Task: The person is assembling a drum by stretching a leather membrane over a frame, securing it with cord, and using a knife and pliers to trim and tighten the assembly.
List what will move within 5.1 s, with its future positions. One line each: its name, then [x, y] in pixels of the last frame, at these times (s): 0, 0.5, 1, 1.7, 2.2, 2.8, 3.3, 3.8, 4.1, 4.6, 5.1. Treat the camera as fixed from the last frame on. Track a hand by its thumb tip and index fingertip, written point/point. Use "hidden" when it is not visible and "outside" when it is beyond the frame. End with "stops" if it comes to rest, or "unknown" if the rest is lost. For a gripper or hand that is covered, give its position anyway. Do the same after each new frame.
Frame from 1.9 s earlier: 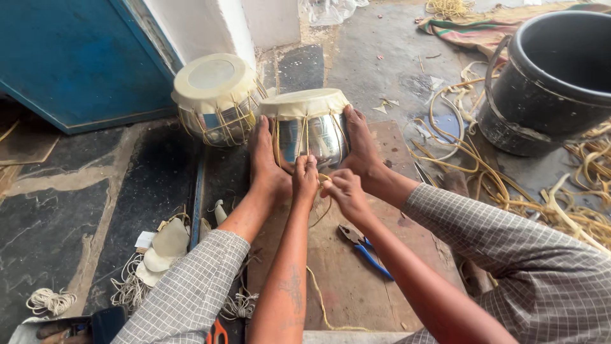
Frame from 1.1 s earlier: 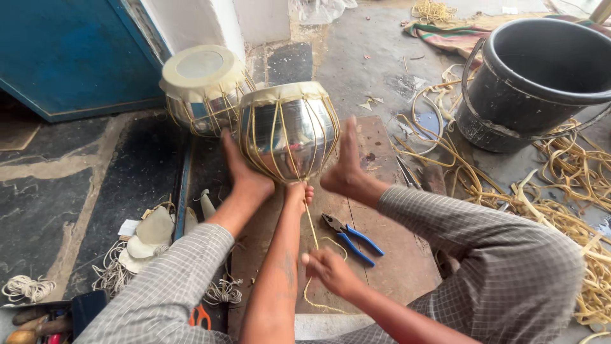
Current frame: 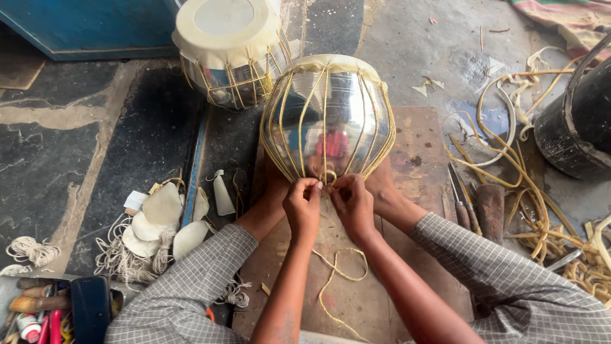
steel tabla drum with leather head: [327, 119] [325, 110] [324, 109] [329, 110] [320, 113] [327, 115] [325, 119] [329, 117] [328, 117] [340, 118] [339, 126]
yellow lacing cord: [334, 266] [339, 260] [337, 267] [322, 261] [317, 251] [335, 255] [321, 256] [320, 258] [323, 259] [321, 245] [394, 210]
left hand: [318, 183]/[315, 179] [329, 175]/[320, 180] [319, 186]/[316, 190] [334, 207]/[334, 209] [309, 199]/[310, 192] [325, 194]/[321, 178] [329, 179]/[322, 183] [323, 204]/[319, 199] [333, 194]/[324, 182] [327, 65]/[302, 55] [338, 163]/[315, 135]
right hand: [330, 188]/[342, 183] [332, 184]/[343, 179] [333, 180]/[344, 172] [330, 179]/[339, 168] [327, 189]/[322, 182] [330, 186]/[342, 180] [334, 190]/[343, 183] [330, 189]/[335, 183] [335, 186]/[341, 179] [331, 250]/[331, 224] [456, 230]/[443, 214]

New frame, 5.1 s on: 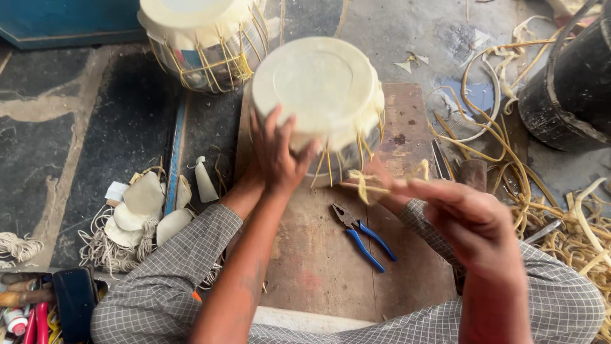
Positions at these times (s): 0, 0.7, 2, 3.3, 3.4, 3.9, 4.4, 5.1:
steel tabla drum with leather head: [318, 103] [321, 109] [310, 106] [310, 109] [309, 107] [308, 110] [300, 113] [320, 111]
yellow lacing cord: [368, 187] [340, 229] [353, 206] [347, 181] [353, 174] [351, 190] [322, 209] [336, 219]
left hand: [316, 142]/[291, 114] [304, 224]/[304, 224] [341, 167]/[338, 166] [341, 169]/[337, 164] [341, 171]/[338, 162] [342, 176]/[340, 161] [315, 174]/[306, 159] [316, 202]/[312, 202]
right hand: [430, 205]/[417, 189] [412, 236]/[414, 220] [356, 159]/[362, 155] [346, 213]/[345, 214] [361, 193]/[352, 196] [347, 218]/[344, 227] [314, 263]/[313, 273] [334, 264]/[331, 261]

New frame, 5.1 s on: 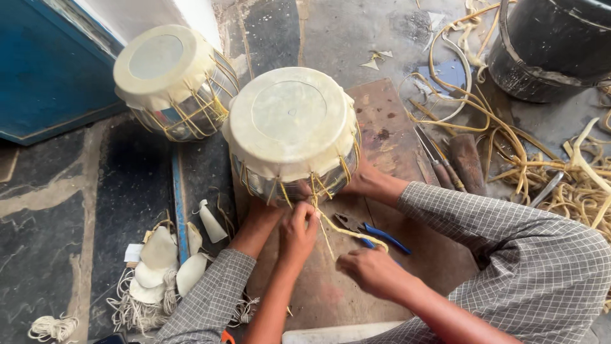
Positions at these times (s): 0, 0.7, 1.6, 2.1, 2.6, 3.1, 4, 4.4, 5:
steel tabla drum with leather head: [292, 134] [292, 134] [291, 134] [292, 124] [295, 125] [292, 117] [297, 126] [292, 117] [294, 125]
yellow lacing cord: [339, 227] [321, 199] [331, 239] [396, 213] [343, 159] [314, 185] [349, 150] [348, 144] [349, 143]
left hand: [316, 216]/[312, 216] [308, 199]/[305, 197] [315, 202]/[330, 182] [269, 127]/[226, 125] [233, 126]/[232, 112] [292, 93]/[278, 76] [343, 164]/[340, 161] [333, 163]/[334, 160] [335, 164]/[335, 163]
right hand: [347, 271]/[344, 269] [334, 218]/[315, 210] [357, 293]/[345, 284] [466, 239]/[468, 243] [365, 109]/[366, 106] [320, 191]/[330, 188] [356, 136]/[357, 131] [365, 129]/[365, 124] [361, 129]/[365, 126]

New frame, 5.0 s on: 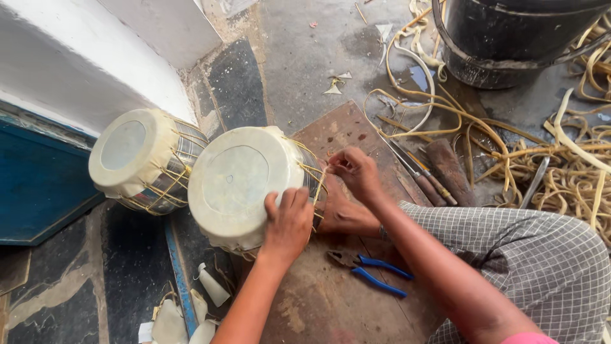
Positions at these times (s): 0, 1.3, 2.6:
yellow lacing cord: [320, 185] [321, 203] [317, 181]
left hand: [306, 214]/[306, 213] [317, 206]/[315, 196] [306, 193]/[292, 168]
right hand: [329, 169]/[331, 165] [324, 212]/[330, 209] [317, 190]/[316, 185]

